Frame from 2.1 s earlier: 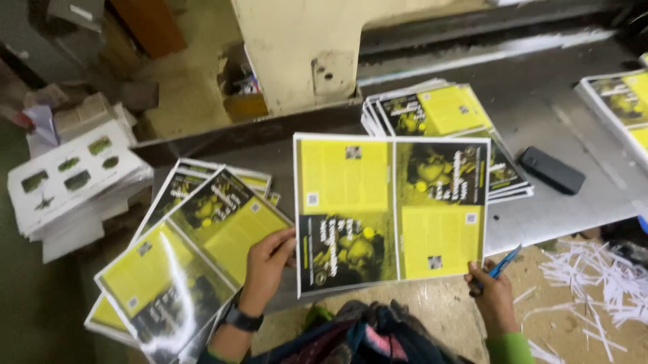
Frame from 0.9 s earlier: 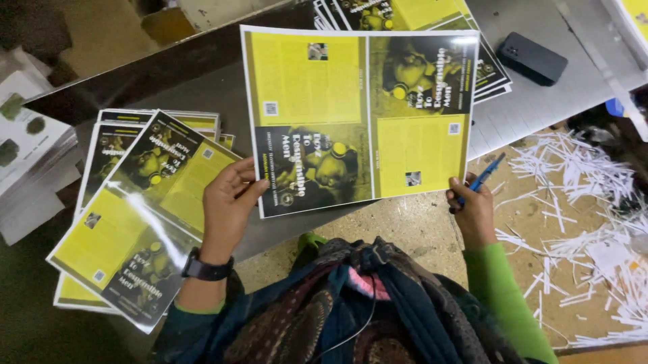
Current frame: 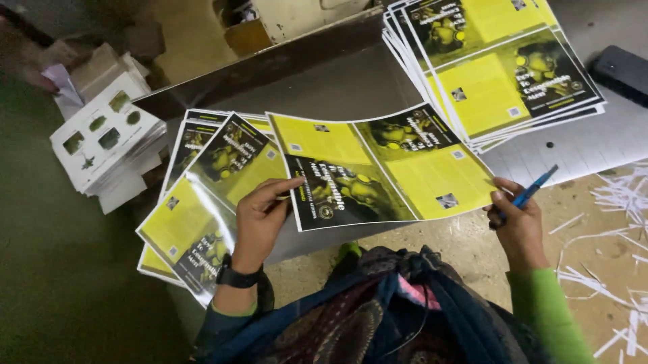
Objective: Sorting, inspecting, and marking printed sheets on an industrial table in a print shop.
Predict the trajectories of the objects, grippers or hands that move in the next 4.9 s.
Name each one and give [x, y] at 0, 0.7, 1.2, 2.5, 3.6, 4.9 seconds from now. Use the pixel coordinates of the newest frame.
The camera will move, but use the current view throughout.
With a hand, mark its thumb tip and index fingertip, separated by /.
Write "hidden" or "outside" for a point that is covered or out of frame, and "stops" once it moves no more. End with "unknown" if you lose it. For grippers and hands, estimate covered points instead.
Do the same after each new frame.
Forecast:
yellow and black printed sheet with white back: [380, 170] [317, 150] [330, 166] [327, 168] [327, 168] [330, 163]
blue utility knife: [526, 194] [462, 212] [447, 222] [367, 99] [369, 108] [415, 98]
left hand: [283, 203]/[300, 181] [286, 61]/[291, 38] [336, 70]/[345, 59] [336, 105]/[349, 86] [338, 106]/[350, 87] [356, 72]/[368, 65]
right hand: [494, 194]/[494, 181] [436, 219]/[440, 221] [425, 234]/[434, 243] [366, 108]/[365, 96] [374, 119]/[370, 109] [390, 107]/[394, 106]

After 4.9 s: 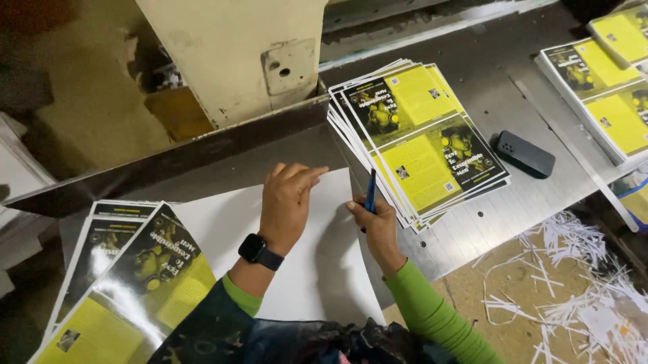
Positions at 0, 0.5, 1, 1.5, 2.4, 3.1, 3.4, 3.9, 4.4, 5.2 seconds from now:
yellow and black printed sheet with white back: [289, 271] [314, 290] [317, 266] [330, 244] [254, 241] [285, 224] stops
blue utility knife: [371, 194] [471, 184] [494, 306] [499, 296] [411, 275] [401, 283] [391, 283] [390, 287] [396, 304] [403, 306]
left hand: [315, 179]/[328, 174] [372, 208]/[390, 204] [354, 199]/[381, 184] [294, 191]/[295, 165] [355, 246]/[362, 224] [362, 299]/[371, 271] [364, 298]/[372, 270] [361, 298]/[371, 271] [362, 298]/[371, 271] [362, 304]/[377, 284]
right hand: [346, 204]/[350, 201] [433, 188]/[437, 184] [477, 324]/[483, 299] [467, 299]/[482, 301] [380, 277]/[387, 279] [404, 295]/[403, 277] [393, 293]/[389, 275] [390, 296]/[386, 282] [401, 315]/[393, 302] [406, 318]/[401, 300]

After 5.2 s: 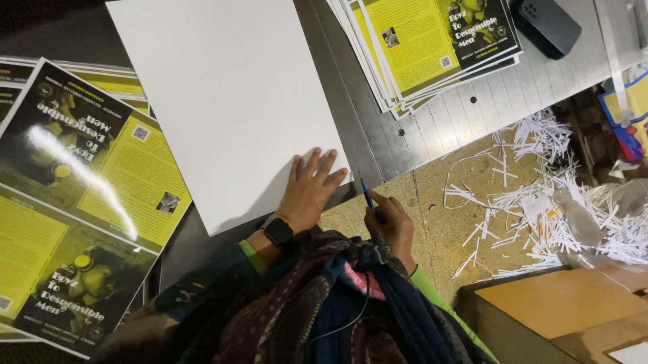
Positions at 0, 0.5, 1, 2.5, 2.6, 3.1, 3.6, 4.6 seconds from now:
yellow and black printed sheet with white back: [238, 99] [238, 99] [238, 99] [238, 99] [238, 99] [253, 127] [267, 139] [287, 86]
blue utility knife: [369, 197] [362, 188] [374, 183] [388, 209] [368, 200] [433, 217] [444, 209] [459, 173]
left hand: [325, 194]/[343, 174] [318, 198]/[344, 175] [321, 196]/[342, 175] [280, 233]/[272, 192] [278, 231]/[272, 192] [283, 231]/[282, 219] [196, 309]/[205, 291] [133, 233]/[104, 194]
right hand: [369, 209]/[367, 192] [367, 200]/[364, 184] [377, 190]/[375, 177] [401, 201]/[380, 186] [385, 201]/[364, 177] [435, 228]/[434, 227] [427, 230]/[439, 194] [439, 163]/[438, 157]

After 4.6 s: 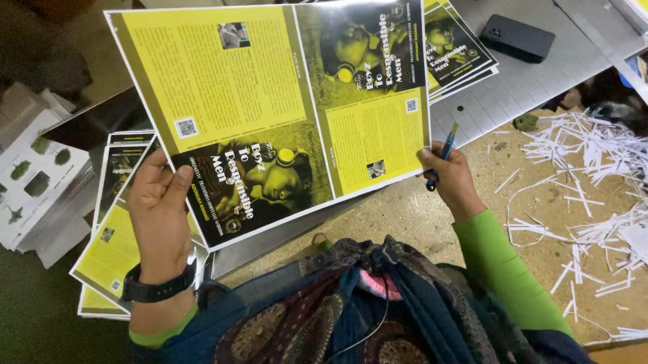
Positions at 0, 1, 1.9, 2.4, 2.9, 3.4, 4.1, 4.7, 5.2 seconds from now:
yellow and black printed sheet with white back: [299, 116] [315, 122] [316, 128] [293, 146] [235, 138] [254, 156] [242, 133] stops
blue utility knife: [442, 158] [439, 157] [442, 157] [422, 156] [380, 172] [356, 188] [337, 130] [297, 91] [285, 78]
left hand: [185, 170]/[173, 147] [210, 171]/[191, 140] [220, 202]/[210, 154] [198, 200]/[186, 155] [47, 171]/outside [283, 151]/[281, 123] [301, 142]/[293, 107] [287, 127]/[290, 98] [270, 101]/[269, 71]
right hand: [421, 151]/[421, 148] [417, 154]/[418, 152] [420, 154]/[422, 148] [401, 168]/[401, 140] [353, 173]/[360, 174] [334, 197]/[341, 194] [340, 140]/[339, 129] [299, 101]/[294, 87] [289, 89]/[282, 76]

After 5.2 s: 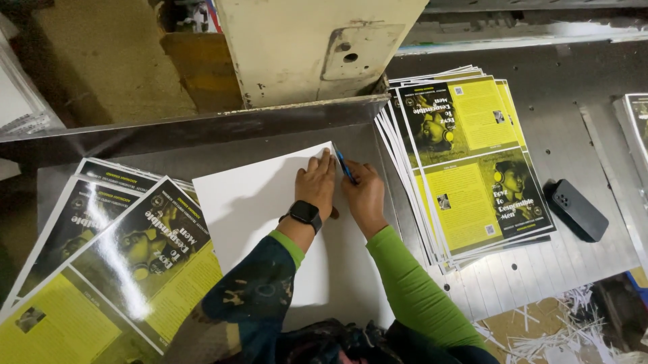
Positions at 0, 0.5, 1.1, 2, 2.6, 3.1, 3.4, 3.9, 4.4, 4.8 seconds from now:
blue utility knife: [345, 167] [344, 167] [352, 188] [370, 229] [381, 255] [386, 270] [390, 278] [400, 305] [411, 332] [416, 347]
left hand: [322, 192]/[333, 157] [322, 193]/[333, 159] [325, 200]/[334, 159] [352, 221]/[334, 159] [359, 224]/[334, 161] [359, 228]/[344, 191] [372, 252]/[345, 191] [370, 251]/[343, 190] [371, 252]/[341, 186] [370, 252]/[340, 186]
right hand: [345, 181]/[343, 164] [343, 177]/[340, 163] [353, 202]/[348, 187] [373, 243]/[366, 229] [385, 267]/[378, 253] [391, 283]/[384, 268] [396, 293]/[388, 277] [403, 318]/[396, 302] [414, 347]/[408, 326] outside/[417, 347]

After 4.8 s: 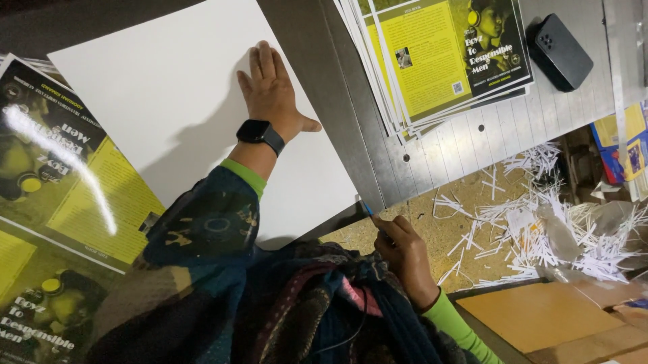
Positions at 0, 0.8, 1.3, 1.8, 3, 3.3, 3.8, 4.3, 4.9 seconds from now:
yellow and black printed sheet with white back: [213, 129] [234, 148] [321, 280] [381, 355] outside outside outside outside outside
blue utility knife: [374, 218] [402, 223] [447, 66] [463, 177] [506, 291] [525, 317] outside [562, 324] [514, 266]
left hand: [320, 131]/[272, 50] [207, 32]/[191, 23] [293, 74]/[289, 85] [351, 101]/[335, 105] outside outside outside/[645, 339] outside outside
right hand: [380, 236]/[374, 218] [392, 230]/[389, 226] [397, 89]/[416, 62] [420, 199]/[432, 183] [474, 293]/[477, 290] [512, 318]/[512, 305] [644, 357]/[641, 356] [551, 323]/[580, 310] [485, 261]/[472, 254]

